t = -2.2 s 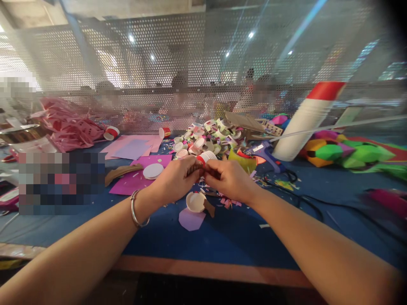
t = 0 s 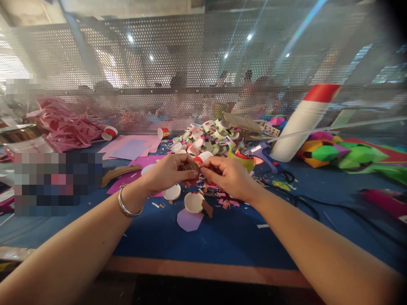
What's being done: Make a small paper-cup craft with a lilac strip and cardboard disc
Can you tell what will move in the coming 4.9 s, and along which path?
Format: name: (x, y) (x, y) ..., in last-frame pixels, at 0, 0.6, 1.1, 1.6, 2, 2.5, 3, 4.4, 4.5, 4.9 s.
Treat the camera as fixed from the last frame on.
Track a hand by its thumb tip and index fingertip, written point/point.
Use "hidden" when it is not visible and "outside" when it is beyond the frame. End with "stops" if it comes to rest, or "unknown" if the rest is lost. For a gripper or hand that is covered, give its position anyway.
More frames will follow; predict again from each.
cut white paper cup base: (194, 202) (194, 202) (194, 202) (194, 202) (194, 202) (194, 202) (194, 202) (195, 172) (195, 169) (199, 169)
corrugated cardboard disc: (208, 208) (208, 208) (208, 208) (208, 208) (208, 208) (208, 208) (208, 209) (169, 218) stops
left hand: (201, 173)/(199, 173) (201, 166)/(199, 170) (201, 162)/(201, 168) (202, 168)/(200, 173) (204, 172)/(198, 178) (206, 191)/(194, 191) (199, 180)/(188, 188) (189, 164)/(185, 170) (191, 161)/(187, 166) (194, 163)/(193, 168)
right hand: (202, 171)/(203, 176) (206, 176)/(214, 182) (202, 166)/(205, 168) (198, 171)/(202, 170) (201, 174)/(205, 177) (202, 183)/(208, 183) (200, 200)/(205, 199) (202, 167)/(201, 169) (203, 165)/(201, 166) (203, 166)/(198, 164)

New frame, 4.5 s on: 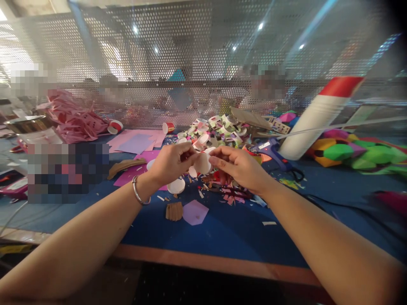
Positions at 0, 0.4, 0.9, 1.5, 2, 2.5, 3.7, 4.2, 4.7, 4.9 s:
lilac paper sheet: (137, 143) (137, 143) (137, 143) (137, 143) (137, 143) (137, 143) hidden (143, 133) (191, 221) (191, 212)
cut white paper cup base: (202, 164) (206, 164) (204, 170) (196, 184) stops
corrugated cardboard disc: (174, 211) (174, 211) (174, 211) (175, 209) (162, 197) stops
short red and white paper cup: (199, 161) (199, 161) (199, 161) (199, 161) (198, 162) (185, 159) (181, 160) stops
left hand: (197, 156)/(193, 161) (201, 158)/(199, 163) (196, 164)/(191, 167) (175, 212)/(177, 215) (205, 170)/(206, 155) (193, 162)/(195, 156) unknown
right hand: (210, 159)/(208, 161) (210, 160)/(205, 158) (205, 167)/(210, 174) (201, 180)/(206, 195) (216, 155)/(216, 163) (229, 151)/(230, 159) (194, 223)/(192, 214) (192, 222)/(189, 213) (220, 195)/(213, 182) (237, 205)/(228, 183)

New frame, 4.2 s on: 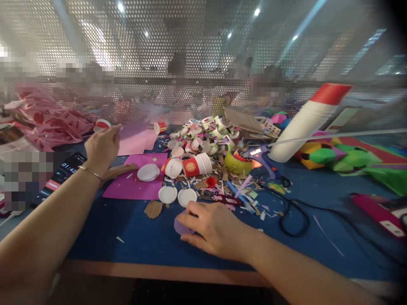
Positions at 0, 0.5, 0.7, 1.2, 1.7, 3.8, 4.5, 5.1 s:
lilac paper sheet: (132, 136) (183, 234) (182, 225) (199, 234) (210, 233) (229, 207) (226, 258) (201, 230)
left hand: (122, 130)/(123, 125) (133, 231)/(140, 225) (133, 217)/(144, 221) (151, 230)/(170, 229) (174, 250)/(191, 243) (213, 258)/(206, 252) (172, 266)/(193, 263) (177, 269)/(190, 255)
right hand: (183, 237)/(181, 225) (211, 208)/(204, 195) (227, 220)/(219, 200) (251, 237)/(231, 224) (261, 230)/(238, 215) (247, 261)/(240, 241) (280, 296)/(266, 284) (238, 275)/(225, 266)

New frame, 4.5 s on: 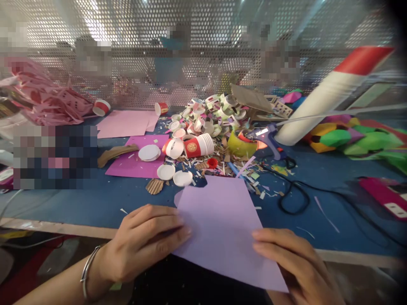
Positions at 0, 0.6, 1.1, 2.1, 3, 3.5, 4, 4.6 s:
lilac paper sheet: (223, 229) (199, 206) (200, 200) stops
left hand: (171, 234)/(190, 231) (176, 237)/(189, 226) (184, 227)/(187, 234) (179, 220)/(183, 218) (201, 239)/(210, 233) (204, 232)/(221, 225) (204, 234)/(221, 227) (207, 247)/(222, 226)
right hand: (271, 261)/(259, 250) (233, 244)/(221, 236) (226, 235)/(223, 238) (223, 226)/(232, 240) (225, 227)/(230, 237) (230, 230)/(226, 230) (234, 232)/(234, 238) (231, 251)/(223, 235)

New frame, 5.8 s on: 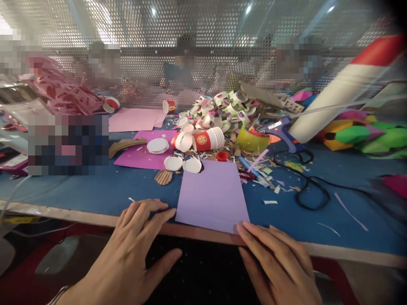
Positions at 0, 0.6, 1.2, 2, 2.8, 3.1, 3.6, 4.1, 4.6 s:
lilac paper sheet: (212, 197) (229, 193) (206, 120) (186, 119) (188, 115) (190, 120) (196, 120) (197, 120) (198, 124)
red-handled scissors: hidden hidden (227, 168) (232, 144) (236, 144) (234, 149) (233, 155) stops
left hand: (169, 240)/(176, 208) (218, 209)/(204, 203) (192, 132)/(192, 129) (175, 124)/(177, 120) (174, 122)/(176, 122) (177, 124)/(179, 124) (180, 126)/(182, 125) (180, 127)/(182, 126) (184, 129)/(185, 127)
right hand: (248, 248)/(239, 229) (262, 243)/(252, 234) (242, 178)/(237, 176) (240, 151)/(241, 154) (228, 150)/(229, 141) (225, 156)/(225, 146) (225, 162)/(224, 151) (225, 162)/(225, 156) (223, 163)/(226, 156)

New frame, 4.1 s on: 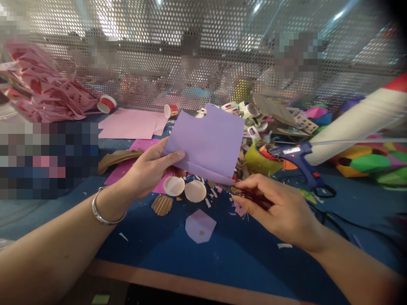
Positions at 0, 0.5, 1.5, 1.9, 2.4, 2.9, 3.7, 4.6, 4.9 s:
lilac paper sheet: (206, 146) (207, 150) (210, 153) (212, 154) (212, 155) (222, 167) (219, 134) (218, 134) (227, 143)
red-handled scissors: (247, 194) (248, 197) (246, 203) (246, 203) (245, 202) (245, 202) (242, 190) (241, 185) (245, 188)
left hand: (186, 153)/(188, 150) (190, 156)/(191, 151) (191, 161)/(192, 158) (192, 162)/(193, 163) (192, 163)/(189, 152) (208, 181)/(213, 179) (197, 136)/(204, 137) (202, 142)/(203, 144) (210, 149)/(219, 151)
right hand: (236, 197)/(236, 189) (234, 199)/(238, 191) (236, 203)/(243, 200) (236, 203)/(244, 202) (235, 202)/(243, 201) (238, 203)/(242, 199) (242, 204)/(244, 195) (253, 191)/(251, 186) (254, 193)/(255, 189)

